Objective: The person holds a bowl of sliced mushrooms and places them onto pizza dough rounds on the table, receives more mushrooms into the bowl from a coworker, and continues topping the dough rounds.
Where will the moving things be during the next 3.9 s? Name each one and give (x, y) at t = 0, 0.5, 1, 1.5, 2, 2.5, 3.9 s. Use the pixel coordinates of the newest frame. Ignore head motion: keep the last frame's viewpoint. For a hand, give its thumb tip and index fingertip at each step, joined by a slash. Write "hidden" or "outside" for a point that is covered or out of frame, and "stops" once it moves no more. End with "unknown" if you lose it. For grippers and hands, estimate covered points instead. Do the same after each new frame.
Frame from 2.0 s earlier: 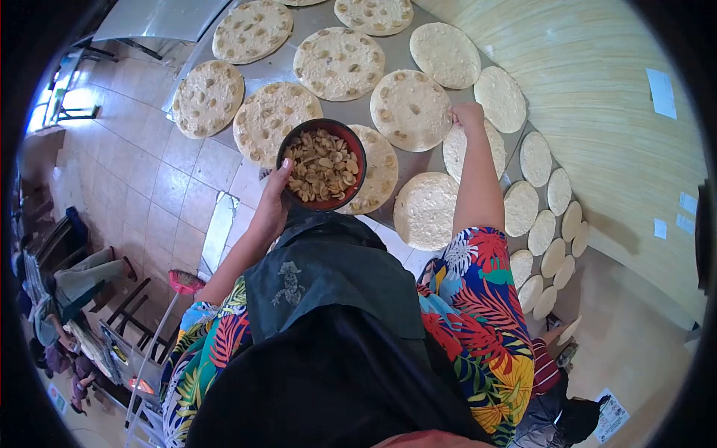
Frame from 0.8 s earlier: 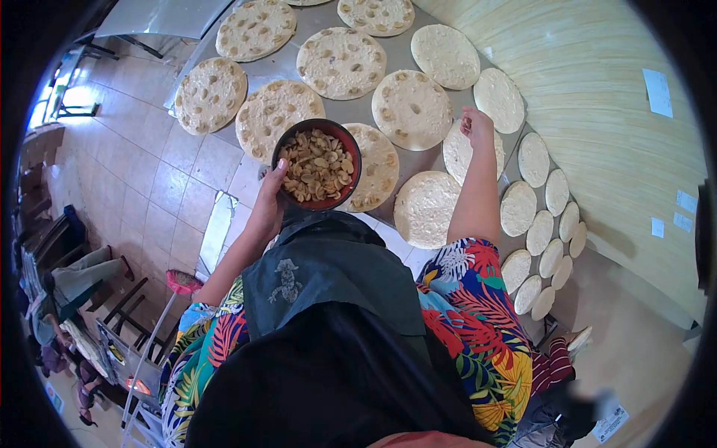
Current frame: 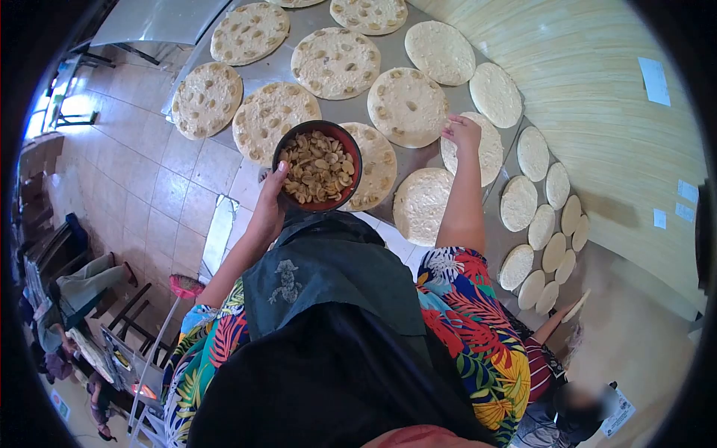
red and black bowl of sliced mushrooms: (317, 166) (321, 166) (322, 165) (325, 164) (326, 165) (327, 165) (331, 175)
left hand: (281, 163)/(295, 159) (287, 163)/(302, 158) (287, 163)/(302, 158) (288, 161)/(301, 157) (291, 162)/(303, 157) (291, 162)/(306, 158) (290, 172)/(310, 165)
right hand: (450, 123)/(448, 117) (445, 128)/(447, 126) (453, 100)/(454, 101) (454, 101)/(459, 105) (450, 105)/(454, 107) (453, 114)/(458, 112) (436, 129)/(437, 127)

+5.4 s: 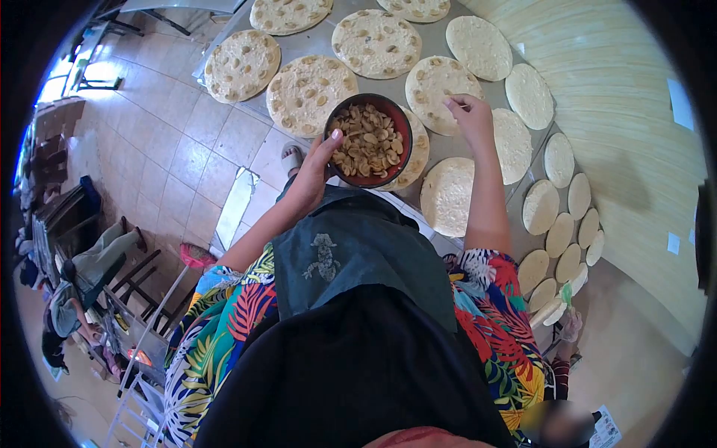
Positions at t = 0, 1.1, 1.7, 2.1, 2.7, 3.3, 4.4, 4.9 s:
right hand: (447, 100)/(449, 99) (373, 126)/(371, 117) (369, 128)/(372, 116) (364, 124)/(362, 116) (462, 124)/(462, 118) (454, 112)/(455, 108) (403, 159)/(401, 156) (400, 165)/(397, 161)

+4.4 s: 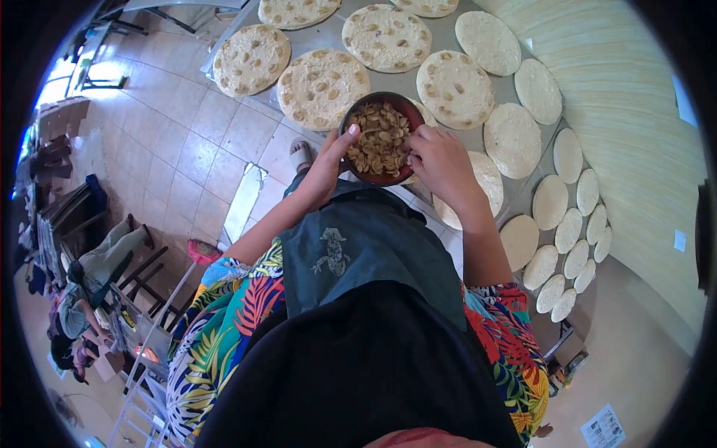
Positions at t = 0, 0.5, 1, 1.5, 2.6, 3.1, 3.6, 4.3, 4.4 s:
left hand: (352, 129)/(359, 126) (356, 128)/(361, 125) (353, 127)/(363, 127) (339, 132)/(350, 132) (337, 129)/(346, 127) (336, 120)/(354, 119) (350, 123)/(357, 122) (347, 130)/(357, 128) (351, 137)/(360, 129)
right hand: (417, 156)/(415, 153) (413, 163)/(411, 158) (442, 127)/(441, 121) (482, 92)/(483, 93) (472, 75)/(470, 73) (472, 72)/(470, 65) (410, 140)/(406, 138) (458, 69)/(461, 70) (456, 68)/(462, 74)

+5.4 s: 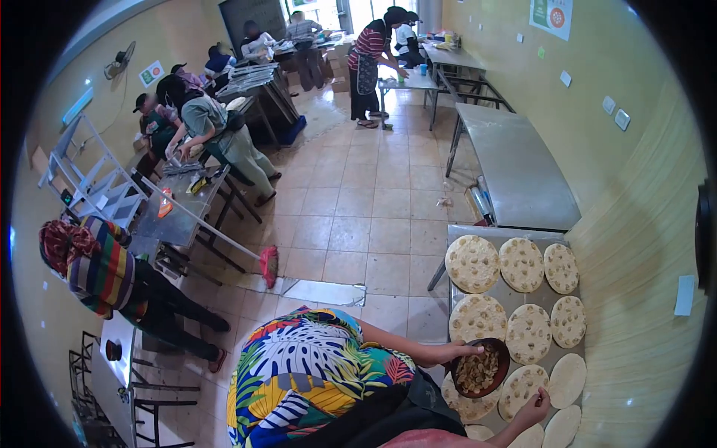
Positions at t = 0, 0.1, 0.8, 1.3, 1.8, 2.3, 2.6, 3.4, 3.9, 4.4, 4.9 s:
red and black bowl of sliced mushrooms: (479, 368) (478, 364) (424, 319) (456, 343) (459, 341) (453, 346) (455, 347) (488, 355) (480, 344) (484, 340) (489, 346)
left hand: (483, 348)/(478, 357) (482, 343)/(480, 355) (170, 274)/(185, 267) (453, 312)/(460, 332) (463, 311)/(467, 330) (457, 319)/(456, 335) (459, 320)/(459, 336) (485, 333)/(484, 337) (474, 323)/(472, 329) (480, 319)/(476, 325) unknown
right hand: (539, 394)/(541, 390) (533, 394)/(536, 389) (479, 360)/(483, 354) (477, 404)/(483, 401) (470, 356)/(482, 350) (463, 349)/(472, 345) (482, 375)/(485, 372) (574, 372)/(575, 371) (572, 352)/(572, 354) (582, 366)/(584, 366) (576, 399)/(577, 396)

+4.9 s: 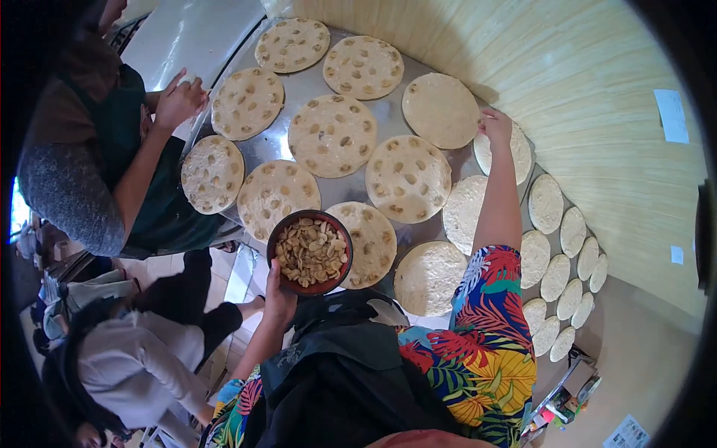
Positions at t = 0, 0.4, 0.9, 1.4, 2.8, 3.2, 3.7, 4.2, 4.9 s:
red and black bowl of sliced mushrooms: (300, 255) (310, 253) (323, 249) (330, 233) (406, 189) (406, 186) (403, 178) (402, 174) (401, 165)
right hand: (484, 118)/(481, 113) (484, 123)/(483, 121) (478, 124)/(479, 124) (472, 161)/(470, 159) (406, 185)/(409, 169) (405, 196)/(400, 188) (419, 184)/(416, 174) (387, 180)/(391, 174) (410, 159)/(408, 148)

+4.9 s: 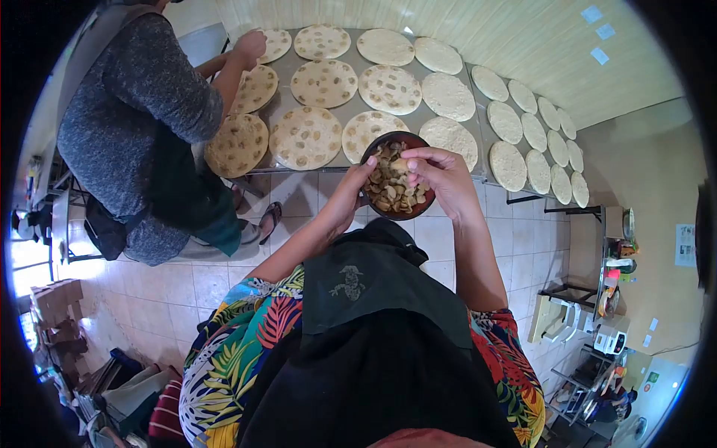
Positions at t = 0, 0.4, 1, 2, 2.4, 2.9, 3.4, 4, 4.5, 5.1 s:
red and black bowl of sliced mushrooms: (399, 175) (396, 143) (365, 107) (354, 103) (355, 101) (349, 100) (334, 81) (321, 114) (319, 121) (330, 125)
left hand: (371, 157)/(383, 166) (368, 130)/(375, 137) (343, 106)/(340, 116) (331, 102)/(331, 116) (333, 99)/(333, 114) (324, 100)/(328, 112) (306, 82)/(316, 86) (292, 112)/(301, 118) (287, 119)/(301, 122) (295, 121)/(312, 124)
right hand: (413, 165)/(405, 153) (415, 109)/(405, 104) (375, 23)/(372, 24) (371, 18)/(369, 18) (369, 19)/(369, 18) (357, 24)/(358, 25) (350, 40)/(346, 38) (314, 132)/(311, 123) (319, 110)/(311, 104) (345, 100)/(336, 95)

